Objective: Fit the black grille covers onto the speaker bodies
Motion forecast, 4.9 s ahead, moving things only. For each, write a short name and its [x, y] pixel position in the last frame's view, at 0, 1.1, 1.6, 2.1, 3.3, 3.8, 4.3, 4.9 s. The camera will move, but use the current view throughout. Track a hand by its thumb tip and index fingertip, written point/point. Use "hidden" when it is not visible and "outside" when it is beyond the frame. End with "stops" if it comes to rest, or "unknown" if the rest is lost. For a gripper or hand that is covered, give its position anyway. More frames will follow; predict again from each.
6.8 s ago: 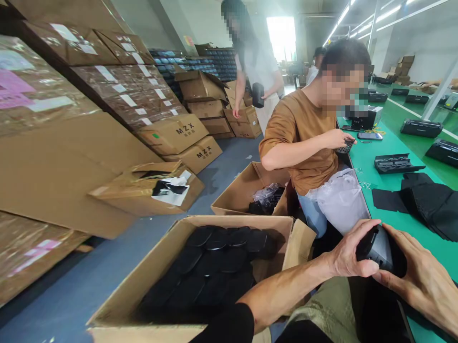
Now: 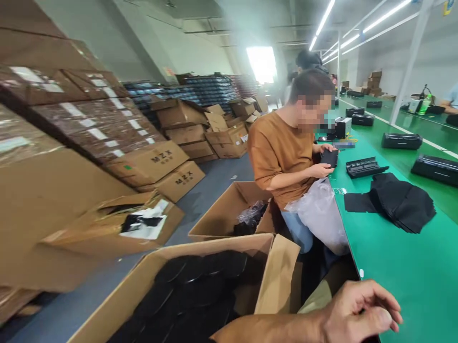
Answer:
black curved grille cover: [366, 168] [366, 168] [366, 168] [366, 168] [366, 168] [366, 168] [368, 159] [398, 294]
black mesh cloth sheet: [359, 202] [359, 202] [359, 202] [358, 202] [362, 212] stops
left hand: [390, 320]/[397, 317] [268, 251]/[271, 249] [350, 204]/[352, 207] [345, 198]/[348, 195] [350, 201]/[343, 188] [350, 193]/[354, 183] [367, 159]/[362, 167] [381, 312]/[390, 281]

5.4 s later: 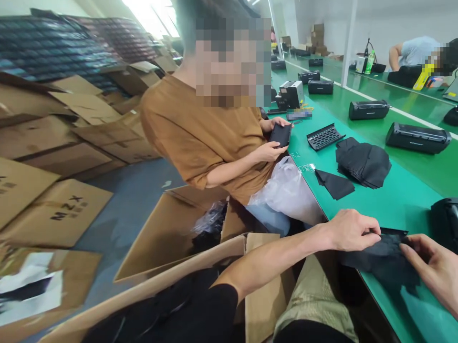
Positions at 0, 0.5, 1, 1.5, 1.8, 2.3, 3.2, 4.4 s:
black curved grille cover: [379, 242] [377, 248] [375, 259] [375, 267] [378, 268] [377, 269] [376, 268] [373, 264]
black mesh cloth sheet: [379, 259] [377, 251] [374, 262] [375, 270] [378, 271] [377, 271] [376, 270] [373, 267]
left hand: [377, 240]/[375, 241] [360, 232]/[357, 220] [351, 234]/[349, 227] [353, 238]/[349, 233] [349, 238]/[348, 235] [349, 237]/[349, 237] [351, 237]/[348, 237] [343, 235]/[344, 233]
right hand: [398, 245]/[402, 243] [396, 237]/[395, 230] [400, 248]/[399, 246] [405, 261]/[399, 251] [407, 262]/[402, 251] [408, 267]/[403, 252] [409, 269]/[403, 254] unknown

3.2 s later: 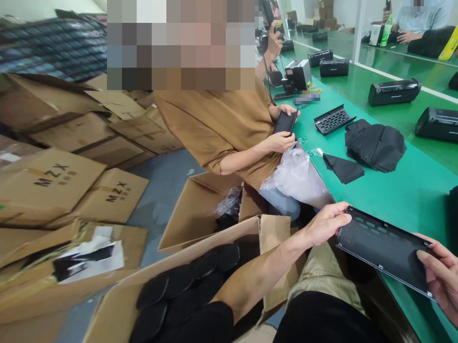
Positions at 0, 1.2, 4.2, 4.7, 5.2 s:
black speaker body: [453, 217] [453, 217] hidden [446, 281] outside
black curved grille cover: [383, 249] [380, 246] hidden [451, 265] outside

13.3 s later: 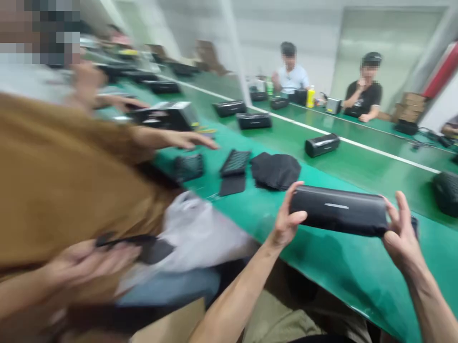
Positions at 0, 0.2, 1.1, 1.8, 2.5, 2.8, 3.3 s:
black speaker body: [339, 211] [333, 198] [332, 223] [355, 233] [333, 216] [333, 212] [327, 215]
black curved grille cover: [339, 209] [324, 191] [334, 208] [357, 216] [334, 203] [334, 201] [329, 205]
left hand: [303, 214]/[300, 184] [303, 201]/[310, 191] [321, 230]/[316, 195] [326, 233]/[322, 199] [313, 211]/[310, 188] [312, 205]/[310, 186] [311, 207]/[308, 191]
right hand: [376, 229]/[390, 196] [340, 229]/[358, 188] [353, 252]/[368, 204] [380, 249]/[383, 222] [359, 241]/[365, 210] outside/[447, 253] [350, 237]/[358, 213]

